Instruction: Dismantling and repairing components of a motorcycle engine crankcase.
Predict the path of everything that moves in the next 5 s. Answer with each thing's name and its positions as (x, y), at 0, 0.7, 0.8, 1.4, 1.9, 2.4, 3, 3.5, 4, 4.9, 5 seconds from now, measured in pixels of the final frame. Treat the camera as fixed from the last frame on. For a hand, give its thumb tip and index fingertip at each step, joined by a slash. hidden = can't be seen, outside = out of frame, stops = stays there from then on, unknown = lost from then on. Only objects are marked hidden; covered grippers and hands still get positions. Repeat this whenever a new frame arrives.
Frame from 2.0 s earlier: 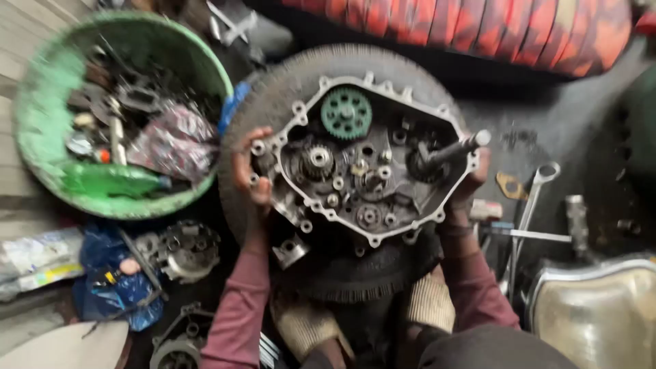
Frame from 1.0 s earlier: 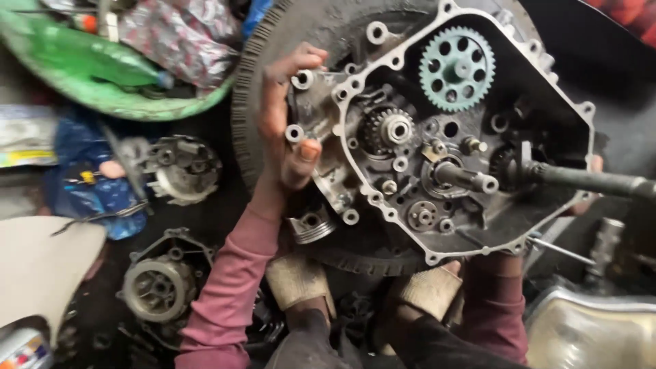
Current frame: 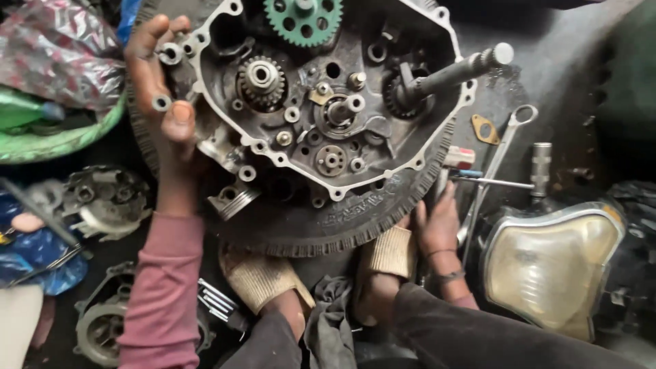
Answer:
engine crankcase with green gear: (318, 87) (318, 100) (318, 100) (318, 100) (318, 100) (318, 100) (318, 100) (281, 79) (286, 86) (272, 86) (276, 90)
hammer with red-painted head: (446, 184) (522, 242) (523, 255) (444, 265) (493, 279) (436, 291) (436, 242) (417, 102) (147, 191) (138, 156) (147, 156)
left hand: (186, 110)/(163, 28) (332, 231)/(346, 198) (332, 226)/(344, 196) (334, 233)/(326, 188) (326, 227)/(339, 216) (294, 238)/(304, 257) (309, 238)/(330, 233) (186, 163)/(102, 114) (176, 155)/(134, 113) (176, 160)/(124, 108) (180, 157)/(128, 107)
right hand: (420, 203)/(451, 184) (504, 235)/(504, 237) (515, 235)/(508, 243) (428, 286)/(433, 268) (457, 277)/(433, 237) (406, 270)/(406, 226) (432, 210)/(433, 203) (478, 175)/(487, 146) (270, 198)/(275, 185) (308, 211)/(295, 169) (309, 220)/(294, 174)

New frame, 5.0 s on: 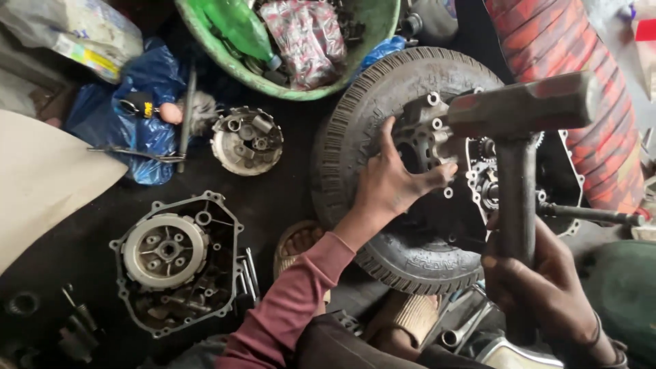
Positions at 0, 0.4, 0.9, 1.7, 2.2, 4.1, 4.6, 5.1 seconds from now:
engine crankcase with green gear: (482, 174) (482, 174) (508, 177) (518, 200) (533, 204) (532, 246) stops
hammer with red-painted head: (519, 174) (524, 178) (627, 356) (533, 348) outside (484, 304) (496, 331) (496, 331)
dark grey rag: (346, 323) (346, 323) (346, 323) (346, 323) (346, 323) (346, 323) (346, 323) (296, 357)
left hand: (454, 174)/(387, 116) (453, 174)/(387, 116) (463, 179)/(396, 124) (445, 182)/(417, 139) (450, 186)/(418, 140) unknown
right hand: (493, 262)/(491, 229) (488, 257)/(492, 231) (572, 357)/(590, 323) (523, 342)/(521, 319) outside/(633, 298) (473, 287)/(497, 285) outside unknown

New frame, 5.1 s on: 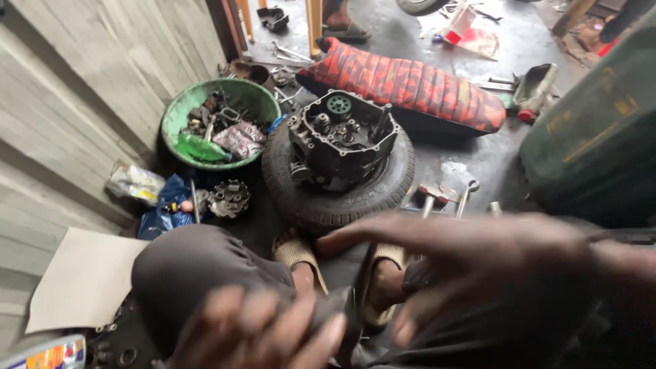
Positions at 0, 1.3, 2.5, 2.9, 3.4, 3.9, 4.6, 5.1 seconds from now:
dark grey rag: (333, 323) (382, 147) (395, 104) (360, 92) (359, 99) (402, 38) (384, 55) (383, 123)
left hand: (313, 324)/(330, 307) (393, 136)/(401, 151) (423, 83)/(410, 78) (372, 45)/(365, 48) (341, 54)/(342, 68) outside/(425, 42) outside (323, 40)/(327, 33)
right hand: (401, 320)/(325, 236) (381, 186)/(369, 178) (387, 169)/(377, 151) (366, 158)/(383, 164) (394, 124)/(377, 82) (380, 84)/(381, 59) (370, 71)/(378, 47) unknown

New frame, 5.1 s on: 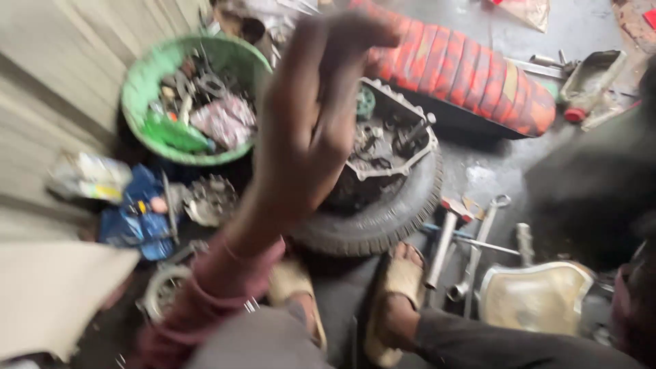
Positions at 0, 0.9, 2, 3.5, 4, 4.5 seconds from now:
engine crankcase with green gear: (379, 138) (379, 138) (379, 138) (356, 139) (368, 166) (372, 145)
dark grey rag: (433, 209) (398, 226) (407, 250) (405, 232) stops
left hand: (354, 77)/(366, 66) (381, 231)/(393, 209) (300, 200)/(282, 166) (305, 193)/(294, 174) (291, 220)/(284, 204) (295, 208)/(281, 174)

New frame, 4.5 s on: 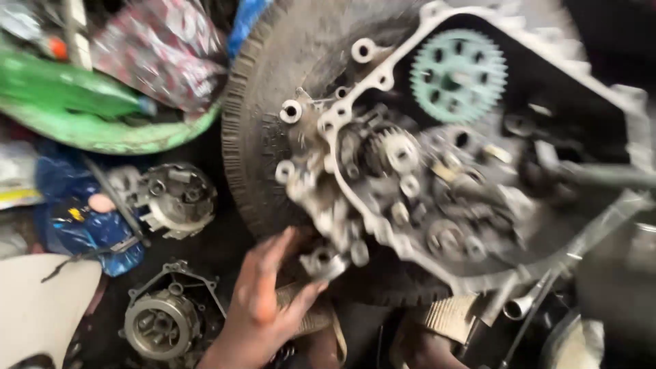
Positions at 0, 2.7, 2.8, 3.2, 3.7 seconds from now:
engine crankcase with green gear: (466, 164) (473, 199) (475, 211) (467, 197) (458, 191)
left hand: (314, 286)/(286, 233) (395, 134)/(345, 105) (400, 146)/(352, 110) (396, 150)/(361, 129) (395, 125)/(360, 125)

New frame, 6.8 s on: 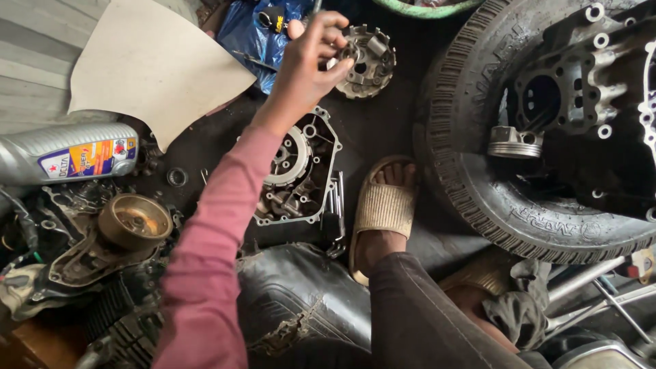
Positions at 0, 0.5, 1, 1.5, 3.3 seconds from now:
small metal link plate: (343, 59) (408, 203) (412, 184) (401, 196) hidden
left hand: (353, 62)/(344, 24) (413, 214)/(410, 183) (385, 58)/(384, 20) (371, 74)/(376, 59) unknown

